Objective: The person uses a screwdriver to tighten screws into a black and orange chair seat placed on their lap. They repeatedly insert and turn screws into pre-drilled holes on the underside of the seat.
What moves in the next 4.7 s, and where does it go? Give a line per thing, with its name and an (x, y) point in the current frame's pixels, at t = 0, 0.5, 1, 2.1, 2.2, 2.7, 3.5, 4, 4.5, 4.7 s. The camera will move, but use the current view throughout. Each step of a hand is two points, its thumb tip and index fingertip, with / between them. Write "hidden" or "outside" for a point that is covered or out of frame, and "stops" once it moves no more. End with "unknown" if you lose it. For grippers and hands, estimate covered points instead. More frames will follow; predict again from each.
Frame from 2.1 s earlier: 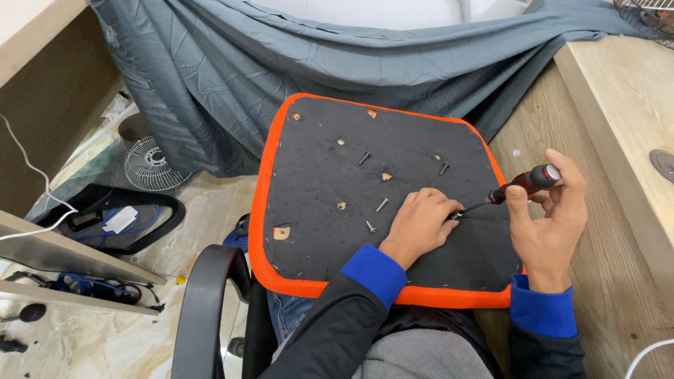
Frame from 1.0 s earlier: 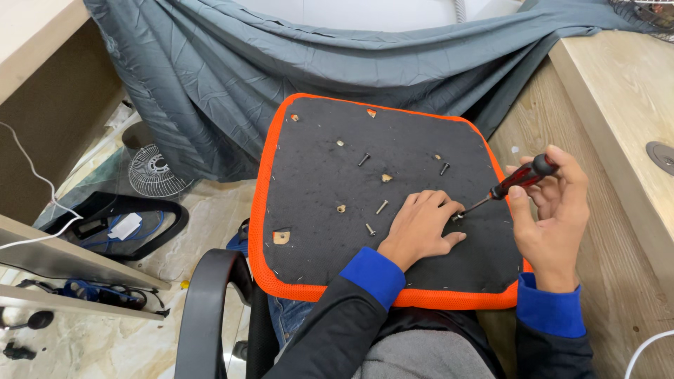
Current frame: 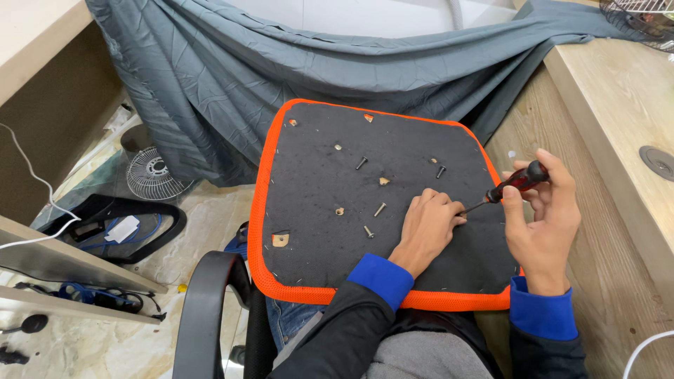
silver screw: (459, 215) (458, 215) (453, 213) (455, 217) (458, 217) (458, 219) (444, 216) (447, 215) (451, 218) (454, 219)
left hand: (463, 218)/(463, 212) (457, 217)/(466, 210) (463, 219)/(452, 213) (462, 230)/(459, 212) (461, 234)/(459, 214) (461, 230)/(455, 218) (454, 221)/(443, 214) (452, 222)/(446, 211) (454, 223)/(454, 211) (456, 226)/(456, 212)
right hand: (507, 188)/(541, 156) (508, 190)/(541, 154) (506, 185)/(547, 152) (503, 191)/(528, 152) (503, 191)/(527, 154) (509, 190)/(549, 158) (508, 194)/(541, 154) (507, 186)/(549, 153) (495, 187)/(538, 153) (501, 197)/(533, 159)

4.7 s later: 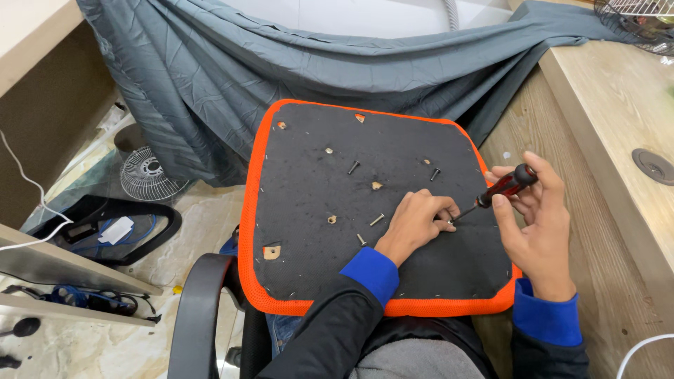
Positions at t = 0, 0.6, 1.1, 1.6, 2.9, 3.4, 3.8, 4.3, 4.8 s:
left hand: (453, 227)/(453, 214) (455, 231)/(452, 219) (452, 228)/(447, 218) (455, 225)/(453, 221) (450, 226)/(450, 216) (448, 223)/(447, 216) (446, 221)/(450, 214) (442, 225)/(450, 214) (462, 240)/(441, 195)
right hand: (498, 200)/(529, 161) (502, 193)/(539, 160) (502, 187)/(544, 153) (512, 191)/(546, 155) (497, 190)/(537, 151) (505, 183)/(539, 155) (503, 185)/(542, 156) (509, 195)/(541, 154) (501, 187)/(544, 156)

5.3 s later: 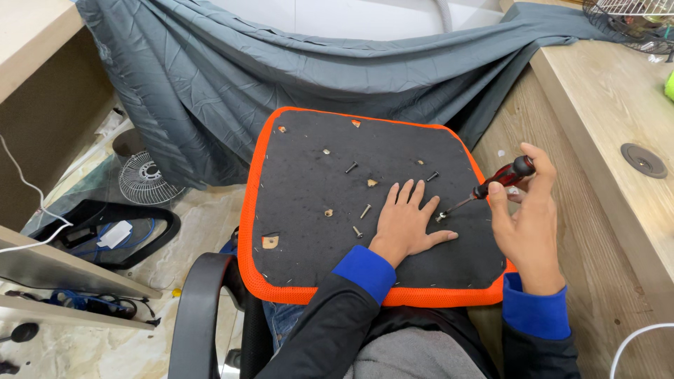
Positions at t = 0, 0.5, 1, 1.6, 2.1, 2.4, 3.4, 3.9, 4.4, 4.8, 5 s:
left hand: (456, 237)/(436, 196) (456, 236)/(437, 197) (454, 235)/(437, 198) (454, 234)/(437, 197) (454, 234)/(437, 198) (453, 232)/(437, 199) (439, 219)/(441, 212) stops
right hand: (494, 184)/(529, 149) (491, 185)/(527, 149) (493, 181)/(538, 152) (488, 186)/(523, 152) (478, 185)/(516, 156) (495, 189)/(528, 153) (484, 182)/(523, 150) (486, 185)/(523, 149) (493, 179)/(519, 148) (495, 182)/(524, 153) (488, 183)/(522, 156)

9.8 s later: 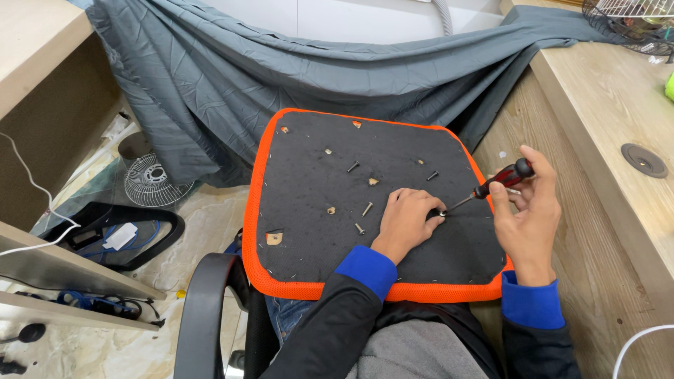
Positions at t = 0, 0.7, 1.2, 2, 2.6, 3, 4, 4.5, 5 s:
right hand: (494, 181)/(525, 147) (490, 183)/(518, 154) (493, 177)/(521, 149) (484, 182)/(516, 156) (499, 185)/(527, 153) (500, 188)/(516, 160) (492, 182)/(527, 154) (489, 179)/(518, 150) (502, 186)/(516, 157)

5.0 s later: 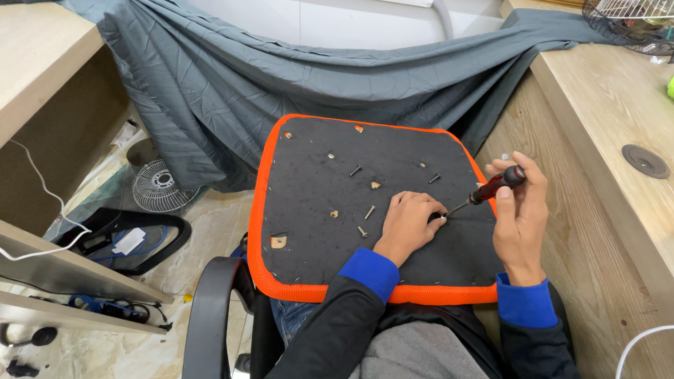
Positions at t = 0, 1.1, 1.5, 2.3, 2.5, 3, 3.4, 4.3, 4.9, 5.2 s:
right hand: (503, 189)/(516, 160) (493, 183)/(523, 152) (494, 182)/(526, 151) (491, 182)/(512, 155) stops

